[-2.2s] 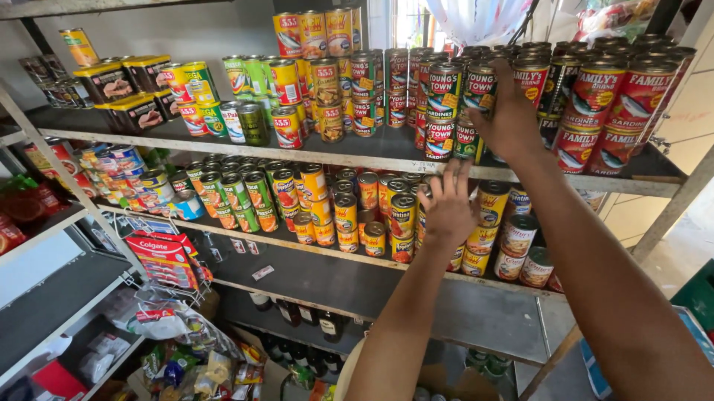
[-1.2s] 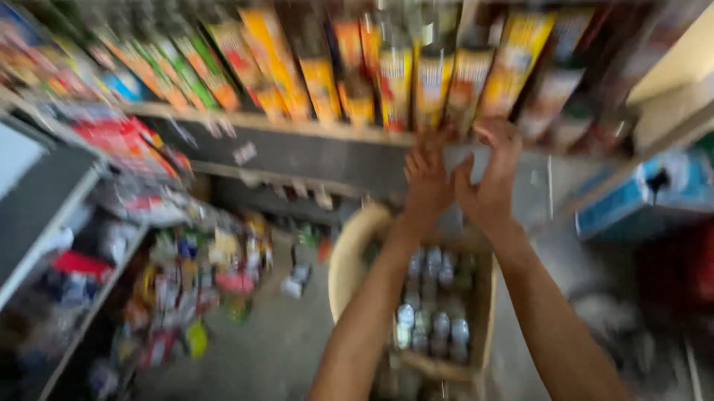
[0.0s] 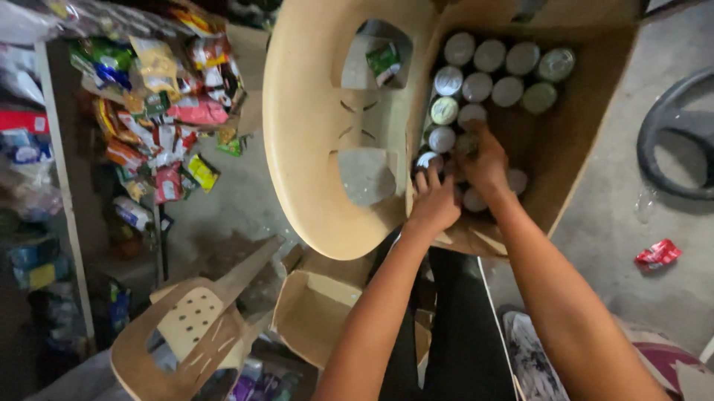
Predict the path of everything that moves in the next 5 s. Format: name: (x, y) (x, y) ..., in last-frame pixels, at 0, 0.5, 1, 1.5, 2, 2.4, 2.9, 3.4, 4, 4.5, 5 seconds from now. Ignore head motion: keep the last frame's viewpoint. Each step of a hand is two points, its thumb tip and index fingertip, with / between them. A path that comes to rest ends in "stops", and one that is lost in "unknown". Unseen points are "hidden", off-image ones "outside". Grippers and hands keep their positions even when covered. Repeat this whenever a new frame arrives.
green Young's Town sardine can: (467, 145) (518, 158) hidden hidden hidden hidden hidden hidden hidden hidden hidden
left hand: (452, 199)/(448, 165) (470, 136)/(491, 135) unknown
right hand: (453, 148)/(470, 119) (554, 126)/(559, 116) unknown

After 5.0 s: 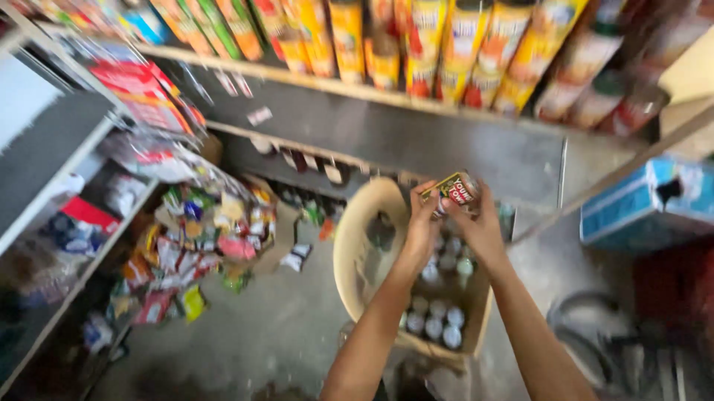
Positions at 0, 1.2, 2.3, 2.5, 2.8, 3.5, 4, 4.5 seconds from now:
green Young's Town sardine can: (452, 195) outside outside outside outside outside hidden hidden
left hand: (432, 192)/(433, 185) outside outside outside outside outside outside outside
right hand: (450, 201)/(470, 177) outside outside outside outside outside outside outside

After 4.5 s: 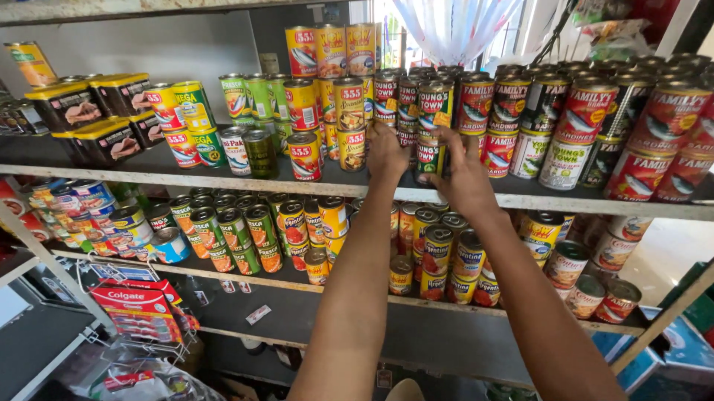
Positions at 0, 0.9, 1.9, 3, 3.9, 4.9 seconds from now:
Young's Town sardine can: (408, 105) (411, 104) hidden hidden hidden (415, 77)
Young's Town sardine can: (406, 147) (410, 142) hidden hidden hidden (414, 126)
green Young's Town sardine can: (435, 108) (441, 105) hidden hidden hidden (455, 74)
green Young's Town sardine can: (431, 157) (436, 149) hidden hidden hidden (438, 131)
green Young's Town sardine can: hidden hidden hidden outside (503, 330) (464, 147)
left hand: (412, 148)/(381, 128) (420, 161)/(422, 151) outside outside (530, 364)/(511, 317) (483, 164)/(442, 154)
right hand: (422, 181)/(440, 131) (445, 159)/(432, 130) (513, 390)/(508, 369) outside (523, 335)/(513, 300) (474, 185)/(487, 163)

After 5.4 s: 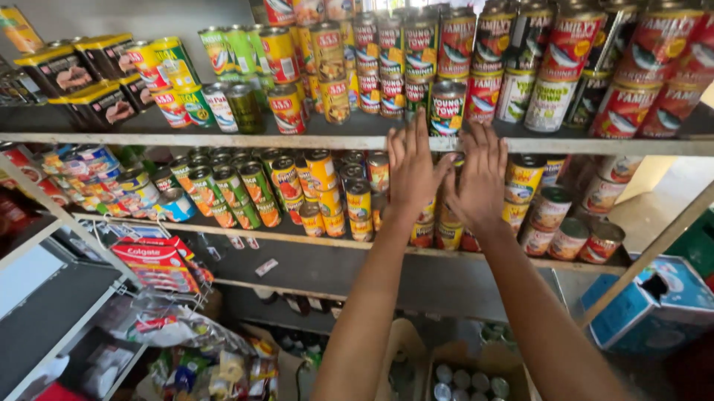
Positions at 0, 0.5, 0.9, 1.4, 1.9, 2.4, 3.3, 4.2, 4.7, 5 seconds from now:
green Young's Town sardine can: (446, 109) (446, 109) (446, 109) (446, 109) (446, 109) (446, 109) (446, 109) (454, 108) (427, 104) (386, 111)
green Young's Town sardine can: (449, 392) (449, 392) (449, 392) (454, 399) outside (518, 291) (441, 47) (459, 55) (430, 56) (381, 54)
left hand: (455, 152)/(420, 112) (459, 340)/(460, 330) outside outside (436, 398)/(455, 400) (522, 301)/(510, 265) (469, 49)/(436, 23) (482, 73)/(430, 59) (453, 90)/(408, 68) (409, 90)/(372, 72)
right hand: (451, 165)/(465, 135) (467, 339)/(458, 325) outside outside/(457, 390) (475, 399)/(476, 387) (545, 281)/(533, 257) (468, 150)/(471, 114) (468, 158)/(475, 137) (464, 154)/(475, 140) (443, 136)/(452, 120)

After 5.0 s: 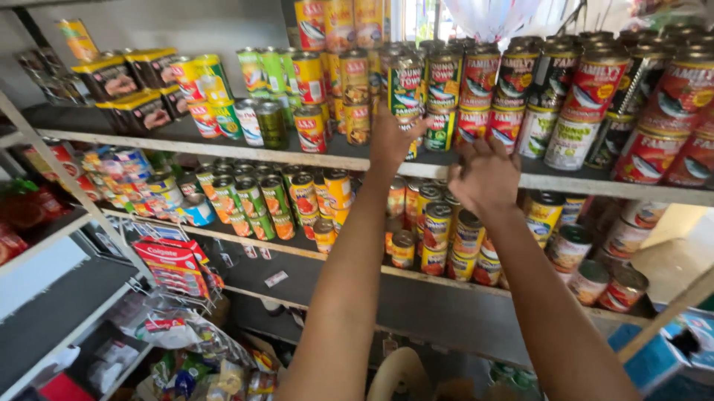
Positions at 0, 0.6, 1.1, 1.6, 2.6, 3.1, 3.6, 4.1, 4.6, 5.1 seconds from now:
green Young's Town sardine can: (408, 87) (420, 87) (425, 85) stops
green Young's Town sardine can: hidden hidden hidden hidden outside (468, 395) (489, 236) (475, 129) (468, 145) (468, 145)
left hand: (431, 121)/(399, 101) (442, 137)/(397, 114) (460, 201)/(423, 172) outside outside (450, 393)/(462, 396) (505, 256)/(485, 221) (487, 142)/(452, 107) (484, 217)/(462, 178) outside/(477, 380)
right hand: (459, 166)/(469, 151) (443, 160)/(441, 150) (470, 164)/(454, 147) (476, 365)/(465, 354) outside/(434, 398) (477, 382)/(468, 366) (507, 250)/(508, 214) (490, 200)/(497, 153) (503, 220)/(490, 165) (491, 387)/(479, 367)

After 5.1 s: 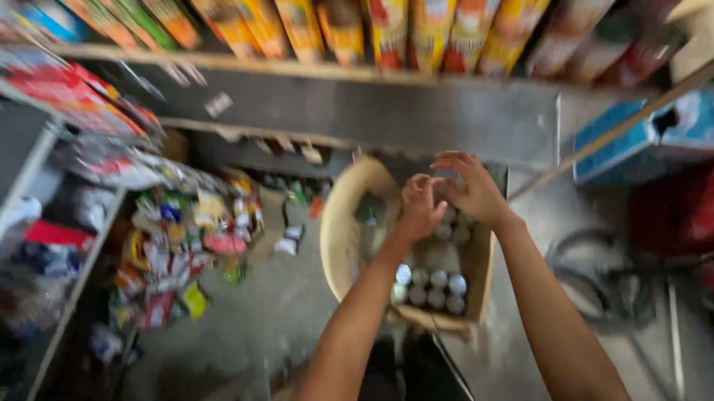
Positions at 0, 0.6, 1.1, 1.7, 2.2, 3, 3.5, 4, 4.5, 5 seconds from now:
green Young's Town sardine can: hidden (417, 222) (405, 228) (442, 174) outside outside outside outside hidden hidden
left hand: (444, 204)/(437, 178) (419, 242)/(414, 236) (403, 240)/(401, 240) (421, 174)/(429, 171) outside outside outside outside (439, 230)/(448, 201) (428, 253)/(422, 243)
right hand: (447, 183)/(436, 166) (425, 243)/(421, 220) (415, 230)/(413, 216) (450, 182)/(451, 152) outside outside outside outside (451, 210)/(453, 195) (441, 242)/(432, 219)

